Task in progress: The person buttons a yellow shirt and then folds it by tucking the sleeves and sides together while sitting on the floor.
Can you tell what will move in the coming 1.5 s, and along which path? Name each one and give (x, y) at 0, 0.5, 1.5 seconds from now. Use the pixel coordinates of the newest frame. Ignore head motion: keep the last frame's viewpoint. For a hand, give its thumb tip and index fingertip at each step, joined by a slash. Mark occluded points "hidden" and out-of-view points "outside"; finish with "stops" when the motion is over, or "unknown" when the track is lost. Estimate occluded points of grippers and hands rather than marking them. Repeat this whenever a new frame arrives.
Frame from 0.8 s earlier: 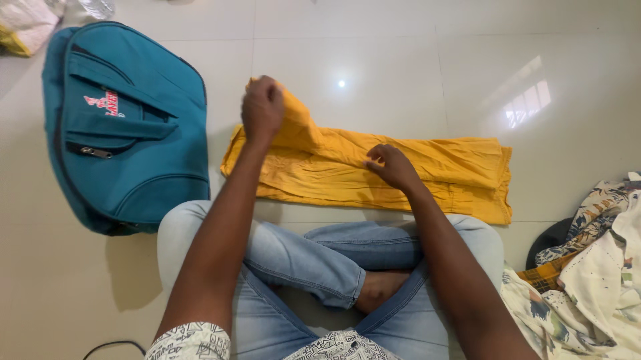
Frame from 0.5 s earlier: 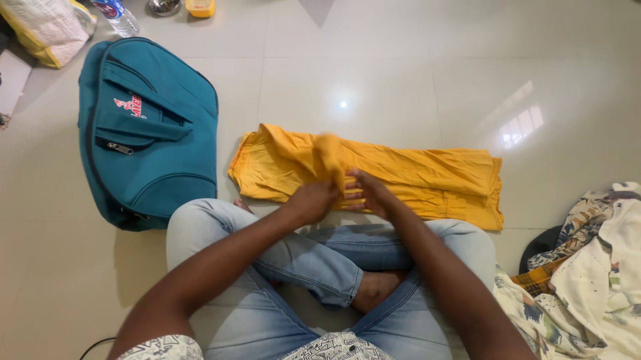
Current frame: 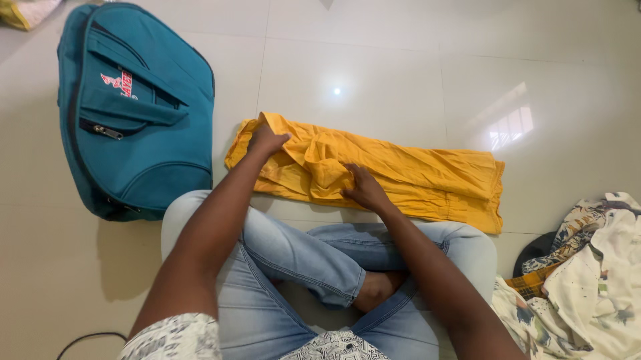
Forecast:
left hand: (290, 138)/(276, 137) (277, 132)/(274, 129) (270, 142)/(273, 132)
right hand: (343, 193)/(346, 166) (403, 145)/(407, 146) (488, 167)/(485, 168)

